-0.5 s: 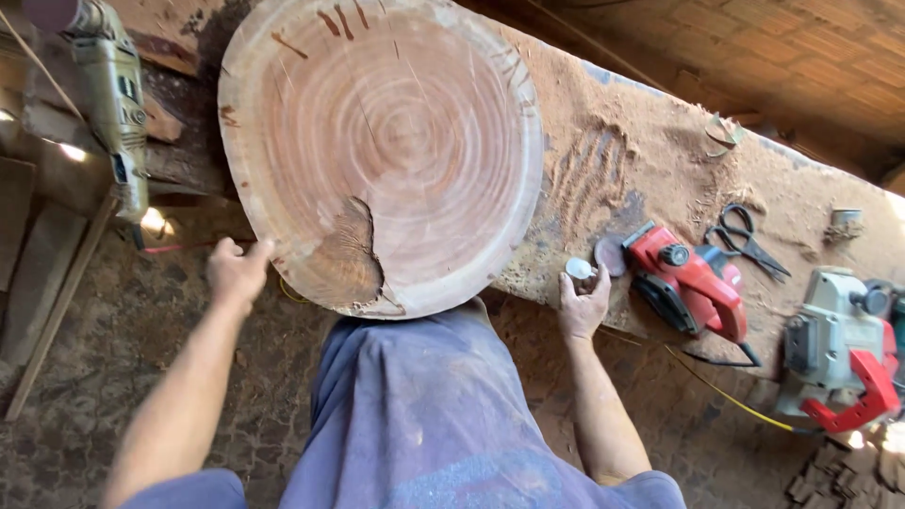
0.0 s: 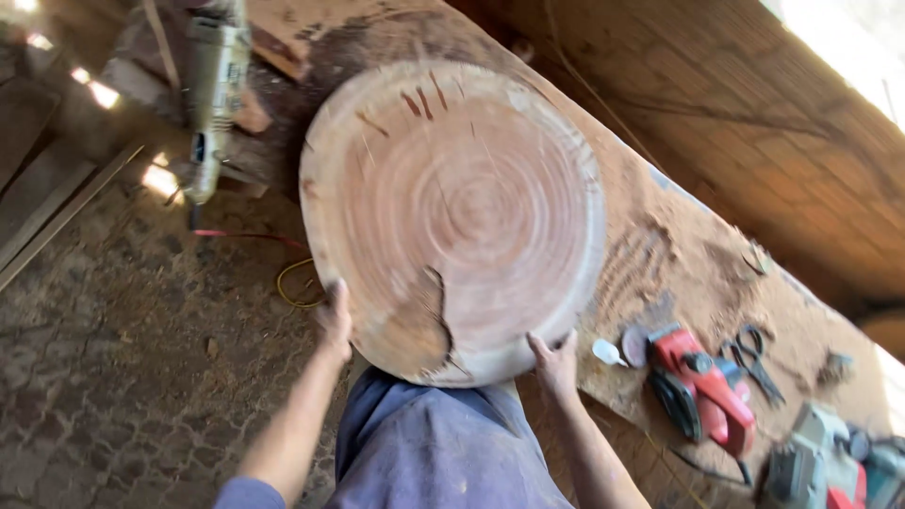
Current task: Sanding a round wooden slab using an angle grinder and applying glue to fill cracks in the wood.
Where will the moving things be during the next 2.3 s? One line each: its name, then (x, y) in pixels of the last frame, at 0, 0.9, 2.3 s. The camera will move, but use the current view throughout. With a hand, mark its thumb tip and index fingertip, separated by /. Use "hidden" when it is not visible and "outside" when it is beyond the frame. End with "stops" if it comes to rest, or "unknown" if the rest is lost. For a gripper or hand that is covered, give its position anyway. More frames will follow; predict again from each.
round wooden slab: (452, 222) (418, 222) (424, 244)
angle grinder with sanding disc: (213, 92) (188, 146) (418, 379)
left hand: (340, 279)/(340, 299) (223, 161)/(163, 138) (341, 396)/(347, 352)
right hand: (530, 332)/(555, 322) (486, 377)/(497, 361) (429, 351)/(428, 314)

